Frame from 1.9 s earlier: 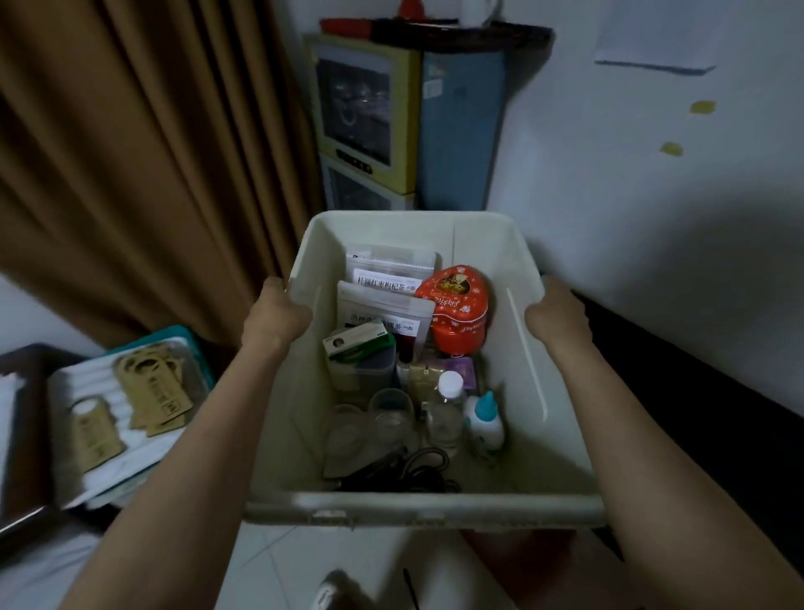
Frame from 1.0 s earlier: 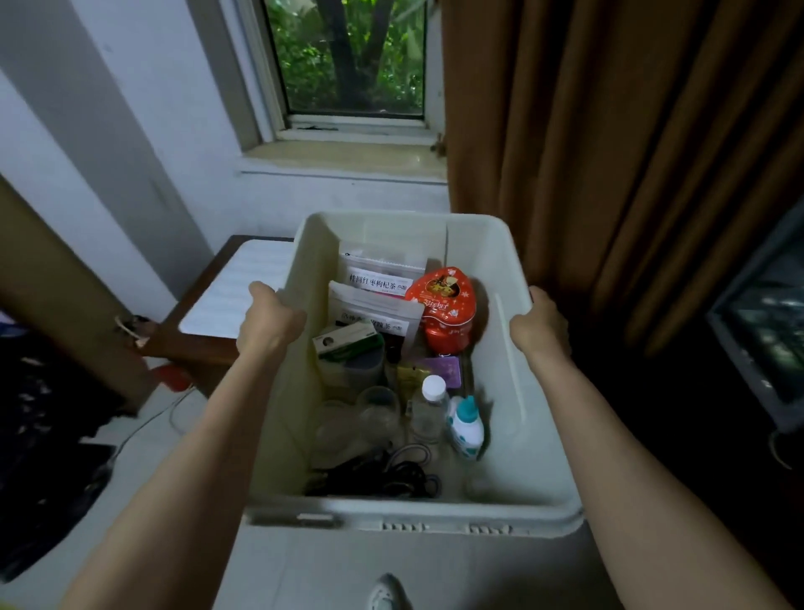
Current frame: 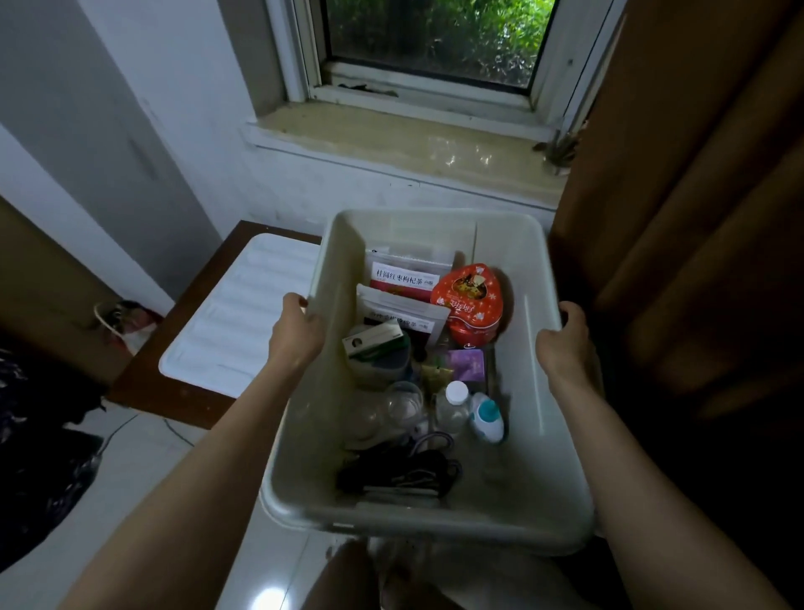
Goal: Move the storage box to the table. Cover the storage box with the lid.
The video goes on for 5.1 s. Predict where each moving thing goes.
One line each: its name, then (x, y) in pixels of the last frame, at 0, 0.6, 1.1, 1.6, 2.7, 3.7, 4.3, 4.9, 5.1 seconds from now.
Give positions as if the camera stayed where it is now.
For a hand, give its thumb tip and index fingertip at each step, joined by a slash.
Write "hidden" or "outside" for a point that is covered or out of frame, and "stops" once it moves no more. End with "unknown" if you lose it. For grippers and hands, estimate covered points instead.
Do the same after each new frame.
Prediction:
pale plastic storage box: (431, 375) (397, 321) (379, 315) stops
thin black pen: outside outside outside outside outside outside hidden outside (663, 413)
left hand: (317, 312)/(305, 300) (304, 270)/(297, 260) (295, 263)/(281, 251) (578, 338)/(597, 308) outside outside unknown
right hand: (549, 330)/(566, 301) (501, 288)/(518, 266) (475, 294)/(498, 274) (657, 421)/(674, 410) outside outside unknown

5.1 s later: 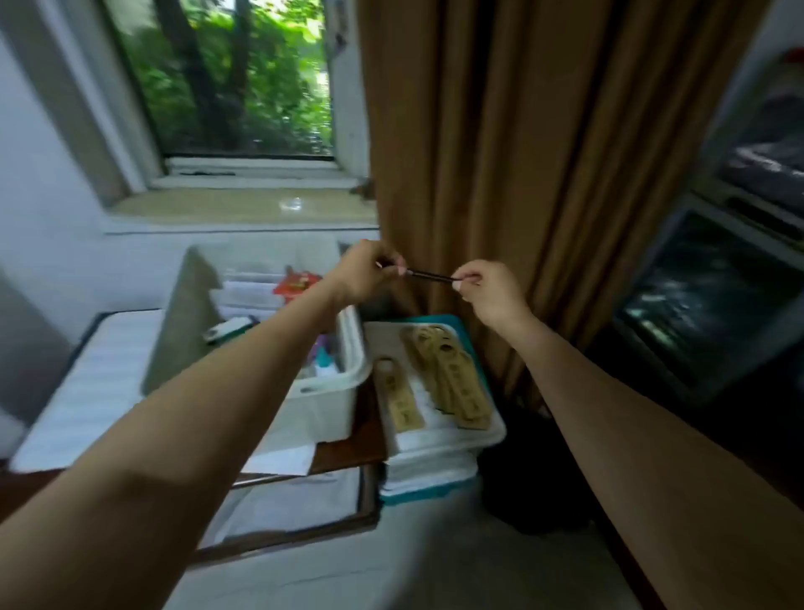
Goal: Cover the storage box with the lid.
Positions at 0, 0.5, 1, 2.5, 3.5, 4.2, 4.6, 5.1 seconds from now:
white ribbed plastic lid: (94, 384) (94, 384) (94, 384) (94, 384) (142, 383) (88, 329) (107, 323) (130, 317)
thin black pen: (426, 274) (265, 314) (272, 384) hidden hidden hidden hidden hidden
left hand: (396, 274)/(397, 276) (232, 323)/(238, 320) (247, 394)/(251, 390) (62, 339)/(66, 342) (25, 420)/(31, 423) (2, 318)/(2, 318) (40, 285)/(52, 292) (68, 302)/(80, 309)
right hand: (456, 284)/(451, 281) (288, 312)/(278, 309) (296, 377)/(291, 382) (100, 305)/(95, 301) (99, 400)/(108, 397) (49, 309)/(40, 313) (68, 270)/(65, 283) (93, 270)/(95, 273)

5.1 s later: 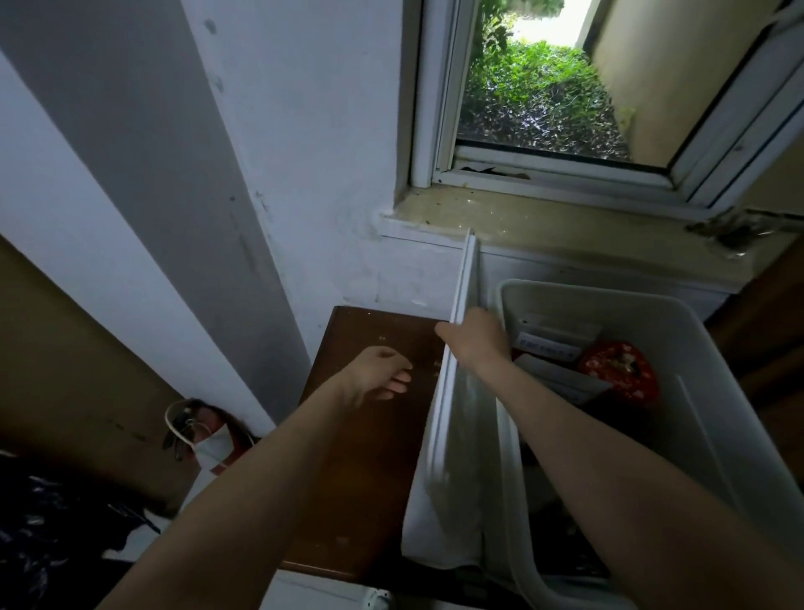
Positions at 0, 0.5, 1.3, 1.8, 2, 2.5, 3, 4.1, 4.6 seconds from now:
pale plastic storage box: (628, 440) (628, 440) (628, 440) (628, 440) (628, 440) (628, 440) (547, 445) (513, 443) (533, 445)
white ribbed plastic lid: (455, 384) (456, 350) (650, 413) (639, 435) (638, 437) (637, 441) (627, 438) (571, 427) (596, 432)
left hand: (406, 358)/(414, 367) (370, 326)/(335, 330) (522, 389)/(507, 419) (523, 415)/(491, 431) (527, 418)/(496, 429) (525, 426)/(494, 419) (514, 420)/(505, 433) (466, 392)/(449, 392) (483, 414)/(469, 412)
right hand: (445, 327)/(456, 340) (572, 325)/(553, 308) outside/(778, 417) (776, 437)/(760, 438) (782, 439)/(769, 435) (778, 442)/(763, 438) (774, 444)/(759, 458) (729, 456)/(720, 483) (751, 443)/(743, 465)

